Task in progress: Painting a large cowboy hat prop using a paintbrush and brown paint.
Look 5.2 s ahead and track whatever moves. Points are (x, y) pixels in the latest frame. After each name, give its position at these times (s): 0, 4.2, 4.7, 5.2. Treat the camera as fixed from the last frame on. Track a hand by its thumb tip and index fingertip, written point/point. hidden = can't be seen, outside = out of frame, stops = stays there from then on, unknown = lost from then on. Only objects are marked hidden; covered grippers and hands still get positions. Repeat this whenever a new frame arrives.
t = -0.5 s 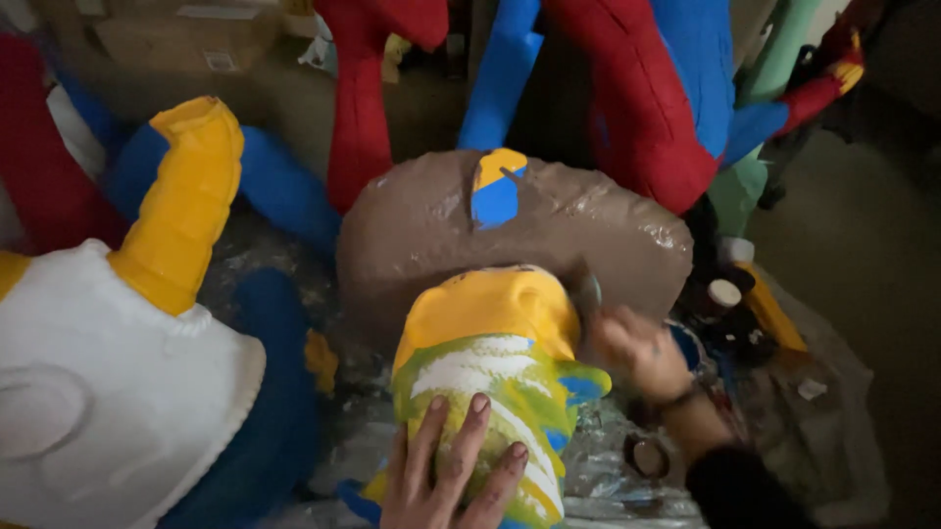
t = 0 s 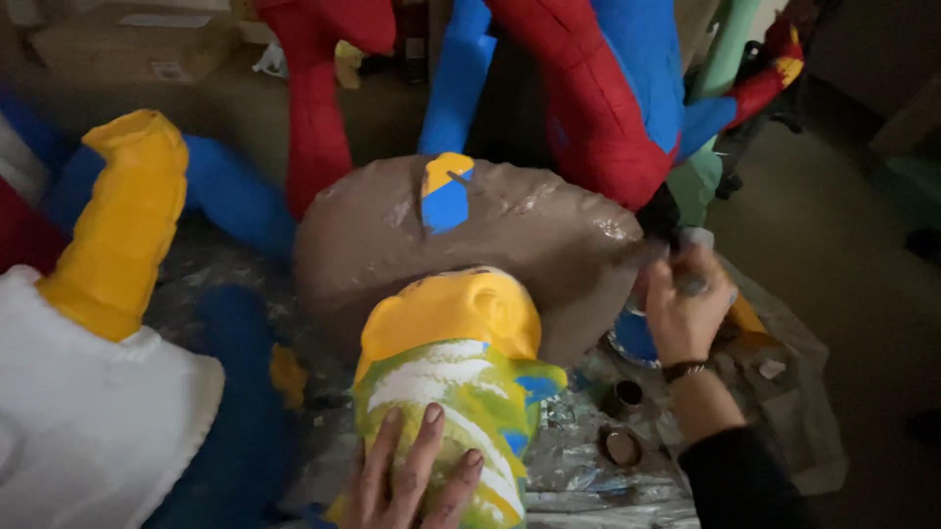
yellow and green figure prop with brown cowboy hat: (453, 312) (497, 334) (484, 338) hidden
wide paintbrush with grey-blue handle: (670, 269) (571, 457) (571, 457) (671, 430)
right hand: (657, 266)/(664, 272) (451, 446)/(533, 452) (490, 465)/(552, 459) (674, 420)/(674, 421)

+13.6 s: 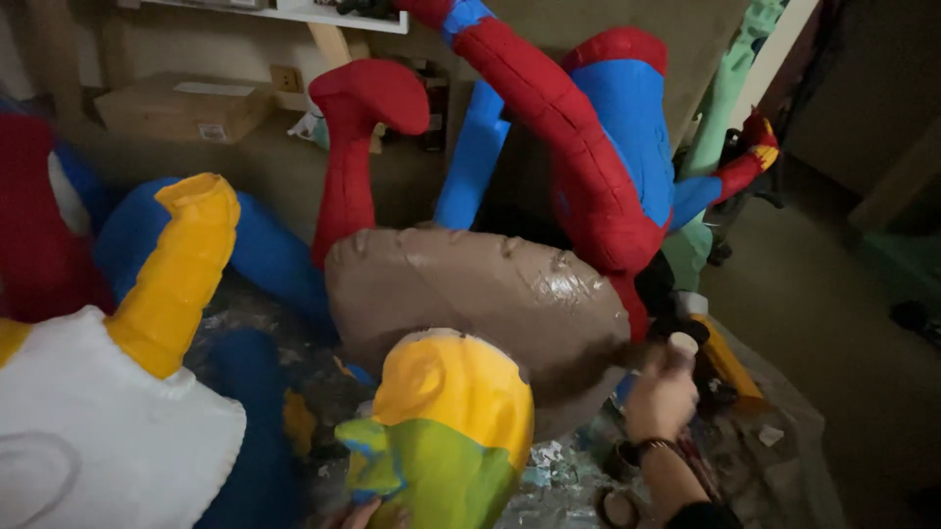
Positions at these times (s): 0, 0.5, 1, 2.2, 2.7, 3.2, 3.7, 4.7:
yellow and green figure prop with brown cowboy hat: hidden (468, 354) hidden (492, 371) (484, 370) (474, 366) (471, 369) (460, 370)
wide paintbrush with grey-blue handle: (647, 357) (617, 391) (591, 354) (660, 505) (634, 437) (565, 450) (568, 412) (583, 428)
right hand: (652, 343)/(659, 344) (601, 394)/(605, 395) (594, 375)/(602, 377) (649, 500)/(658, 498) (628, 438)/(643, 436) (558, 449)/(567, 448) (563, 444)/(565, 439) (570, 422)/(581, 422)

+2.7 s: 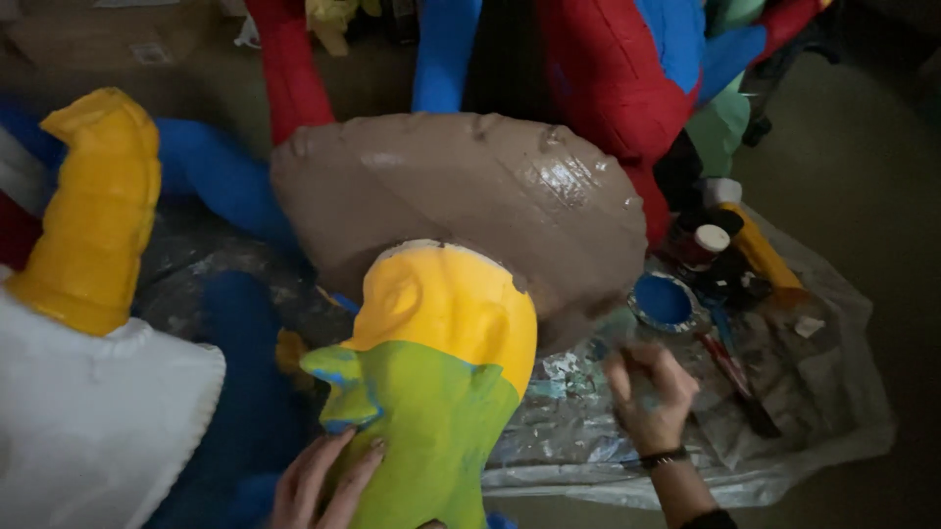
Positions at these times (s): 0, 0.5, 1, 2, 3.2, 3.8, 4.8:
yellow and green figure prop with brown cowboy hat: (445, 294) (424, 292) (418, 297) (409, 298) (419, 307) stops
wide paintbrush with grey-blue handle: (625, 353) (547, 373) (548, 332) (564, 349) (596, 208) (561, 169) (661, 248)
left hand: (369, 485)/(371, 453) (411, 524)/(358, 443) (414, 525)/(357, 445) (342, 484)/(353, 452) (353, 468)/(354, 453) (362, 457)/(364, 453) (361, 462)/(352, 449)
right hand: (618, 354)/(635, 351) (539, 371)/(549, 370) (544, 367)/(545, 362) (549, 343)/(561, 342) (605, 222)/(610, 228) (578, 170)/(591, 174) (664, 222)/(668, 251)

